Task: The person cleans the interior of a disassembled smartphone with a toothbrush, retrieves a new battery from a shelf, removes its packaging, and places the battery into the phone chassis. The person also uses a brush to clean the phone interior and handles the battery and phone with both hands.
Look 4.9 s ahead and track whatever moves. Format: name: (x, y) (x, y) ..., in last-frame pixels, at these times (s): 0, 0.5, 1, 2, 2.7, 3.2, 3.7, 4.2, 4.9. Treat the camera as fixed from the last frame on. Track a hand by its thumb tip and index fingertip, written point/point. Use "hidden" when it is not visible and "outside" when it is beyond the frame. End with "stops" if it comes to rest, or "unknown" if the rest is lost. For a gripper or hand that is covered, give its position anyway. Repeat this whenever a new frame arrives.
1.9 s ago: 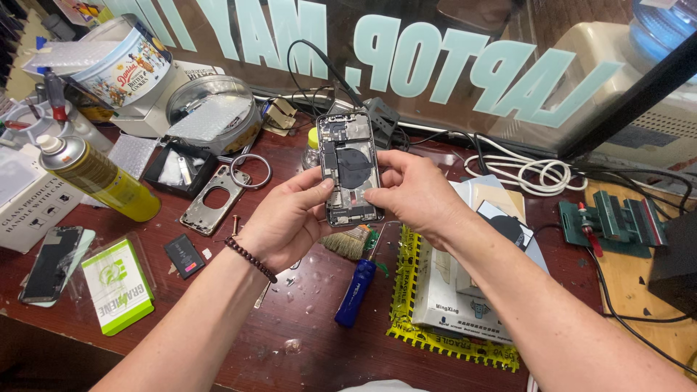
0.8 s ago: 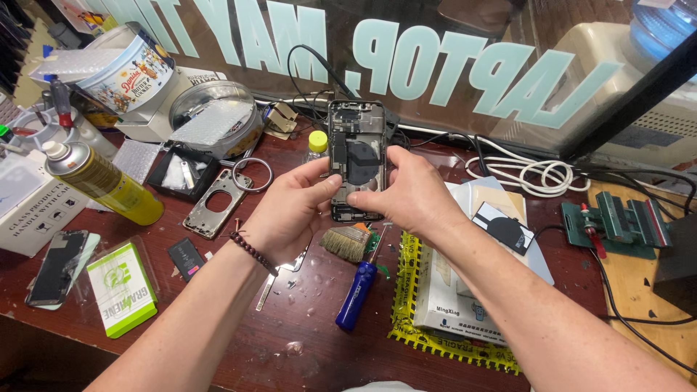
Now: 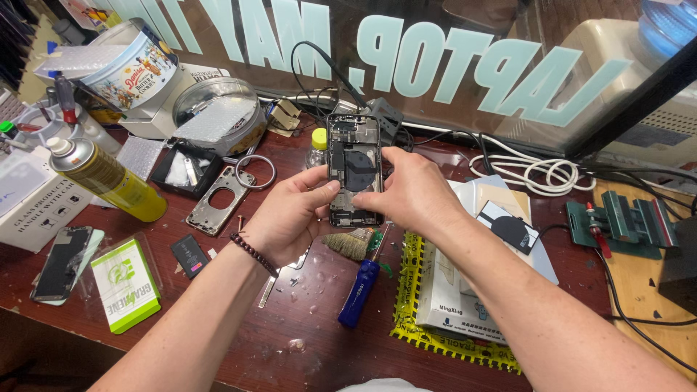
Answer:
disassembled smartphone chassis: (354, 171) (349, 169) (354, 170) (345, 139) (306, 139) (210, 168) (226, 182) (249, 171) (395, 162)
paintbrush with orange handle: (356, 234) (356, 234) (356, 234) (356, 234) (356, 234) (356, 234) (370, 223) (361, 230) (343, 231)
left hand: (338, 183)/(352, 172) (328, 178)/(347, 167) (332, 182)/(349, 171) (327, 170)/(340, 143) (299, 163)/(309, 146) (219, 195)/(214, 176) (235, 209)/(228, 187) (257, 198)/(263, 183) (389, 188)/(403, 178)
right hand: (360, 200)/(375, 167) (369, 197)/(362, 173) (370, 194)/(364, 192) (370, 190)/(372, 184) (378, 165)/(381, 172) (315, 270)/(304, 259) (370, 226)/(401, 207) (355, 232)/(369, 236) (573, 307)/(581, 305)

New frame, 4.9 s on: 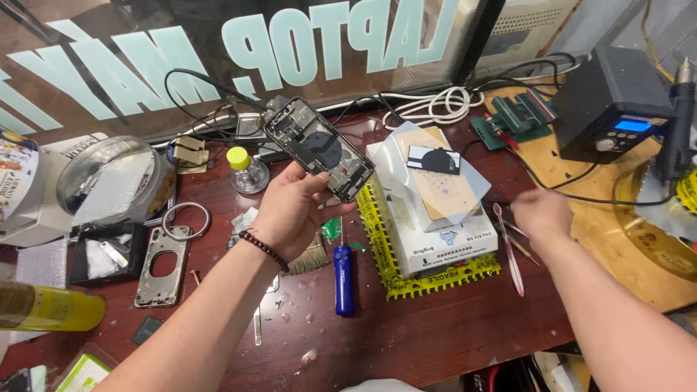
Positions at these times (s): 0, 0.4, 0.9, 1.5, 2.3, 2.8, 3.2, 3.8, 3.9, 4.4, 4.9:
disassembled smartphone chassis: (319, 149) (294, 167) (228, 160) (191, 179) (204, 187) (212, 191) (222, 191) (206, 200) (198, 207) (229, 217) (211, 209)
pink and white toothbrush: (509, 248) (517, 244) (309, 159) (246, 195) (242, 198) (254, 179) (245, 177) (252, 190) (278, 185) (265, 199) (264, 182)
left hand: (325, 175)/(333, 160) (302, 190)/(309, 178) (250, 186)/(250, 170) (218, 202)/(215, 190) (217, 205)/(223, 191) (223, 211)/(231, 198) (229, 210)/(238, 195) (215, 214)/(222, 202) (209, 221)/(216, 209) (227, 227)/(237, 219) (216, 223)/(221, 213)
right hand: (514, 203)/(518, 198) (512, 237)/(521, 229) (335, 163)/(315, 131) (288, 206)/(244, 187) (295, 196)/(255, 176) (289, 185)/(260, 164) (274, 185)/(238, 169) (284, 194)/(249, 187) (305, 183)/(267, 177) (306, 198)/(266, 198) (296, 184)/(264, 177)

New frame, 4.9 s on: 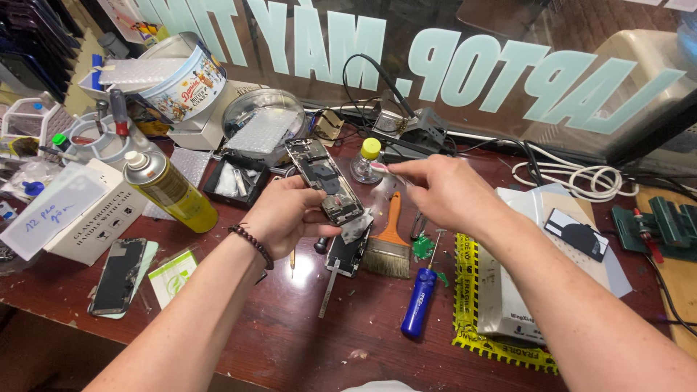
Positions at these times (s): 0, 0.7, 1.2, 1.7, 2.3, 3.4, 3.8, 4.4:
disassembled smartphone chassis: (325, 181) (303, 162) (332, 169) (337, 176) (339, 172) (307, 151) (312, 153) (315, 167)
pink and white toothbrush: (414, 183) (418, 206) (384, 173) (372, 186) (375, 187) (373, 184) (399, 194) (394, 204)
left hand: (324, 194)/(331, 188) (310, 180)/(318, 170) (328, 184)/(343, 176) (334, 194)/(348, 182) (333, 192)/(347, 181) (311, 176)/(324, 167) (316, 178)/(323, 170) (315, 185)/(325, 177)
right hand: (409, 193)/(383, 173) (407, 208)/(388, 185) (380, 181)/(366, 153) (371, 188)/(344, 160) (370, 196)/(349, 169) (368, 192)/(332, 166) (389, 205)/(358, 184) (404, 202)/(379, 174)

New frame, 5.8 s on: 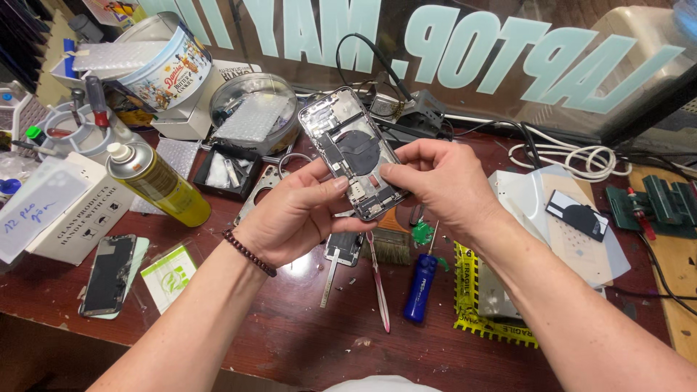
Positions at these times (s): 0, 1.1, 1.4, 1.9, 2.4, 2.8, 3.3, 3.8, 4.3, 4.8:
disassembled smartphone chassis: (355, 154) (358, 151) (359, 154) (368, 162) (372, 169) (382, 171) (375, 171) (375, 170) (380, 175) (380, 180)
left hand: (344, 178)/(366, 161) (352, 174)/(370, 159) (353, 178)/(373, 161) (362, 186)/(382, 166) (366, 192)/(384, 171) (368, 194)/(389, 175) (363, 194)/(383, 177) (363, 194)/(384, 176) (369, 197)/(386, 181) (367, 198)/(387, 184)
right hand: (388, 166)/(385, 166) (392, 173)/(387, 155) (383, 174)/(382, 144) (378, 160)/(375, 136) (386, 170)/(381, 150) (394, 161)/(394, 142) (389, 183)/(381, 146) (390, 176)/(382, 150) (381, 149)/(385, 154) (380, 155)/(383, 159)

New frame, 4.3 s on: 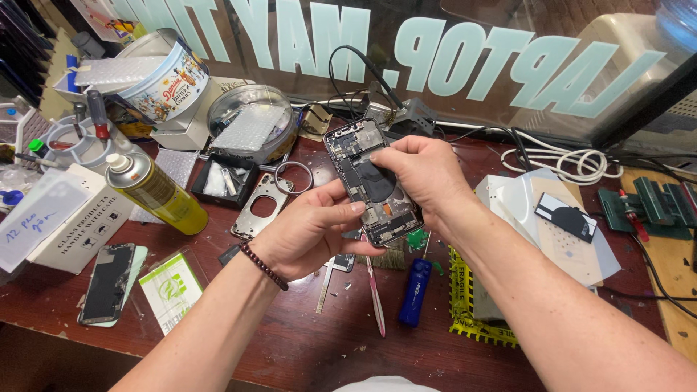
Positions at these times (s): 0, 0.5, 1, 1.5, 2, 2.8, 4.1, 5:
disassembled smartphone chassis: (374, 181) (374, 186) (371, 185) (364, 177) (357, 175) (420, 148) (402, 159) (403, 158)
left hand: (362, 203)/(379, 187) (360, 204)/(380, 189) (357, 201)/(376, 188) (355, 198)/(373, 185) (349, 197)/(368, 183) (379, 177)/(379, 169) (359, 149)/(358, 161) (408, 177)/(420, 155)
right hand: (374, 156)/(378, 160) (373, 161)/(376, 166) (391, 152)/(381, 161) (387, 166)/(387, 158) (384, 177)/(379, 157) (416, 157)/(388, 154) (399, 170)/(372, 166) (396, 164)/(375, 171)

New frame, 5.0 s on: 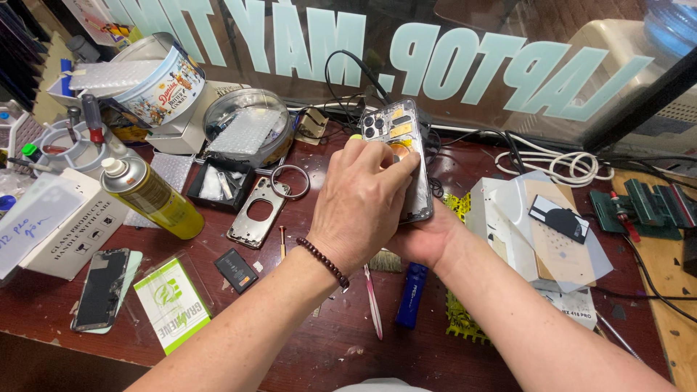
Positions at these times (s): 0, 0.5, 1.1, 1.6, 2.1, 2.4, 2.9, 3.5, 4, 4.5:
disassembled smartphone chassis: (399, 161) (397, 162) (402, 167) (408, 172) (417, 169) (422, 174) (423, 164) (381, 178) (390, 191) (392, 201)
left hand: (404, 179)/(415, 157) (408, 190)/(411, 160) (374, 177)/(378, 160) (365, 183)/(381, 160) (389, 200)/(396, 174) (397, 214)/(405, 182) (429, 221)/(424, 186) (378, 189)/(383, 176) (391, 205)/(394, 191) (373, 182)/(391, 181)
right hand: (391, 168)/(370, 174) (389, 173)/(372, 179) (402, 173)/(379, 167) (404, 179)/(380, 175) (412, 177)/(393, 172) (419, 185)/(398, 178) (416, 173)/(393, 172) (407, 178)/(401, 163) (400, 199)/(407, 179) (435, 192)/(432, 200)

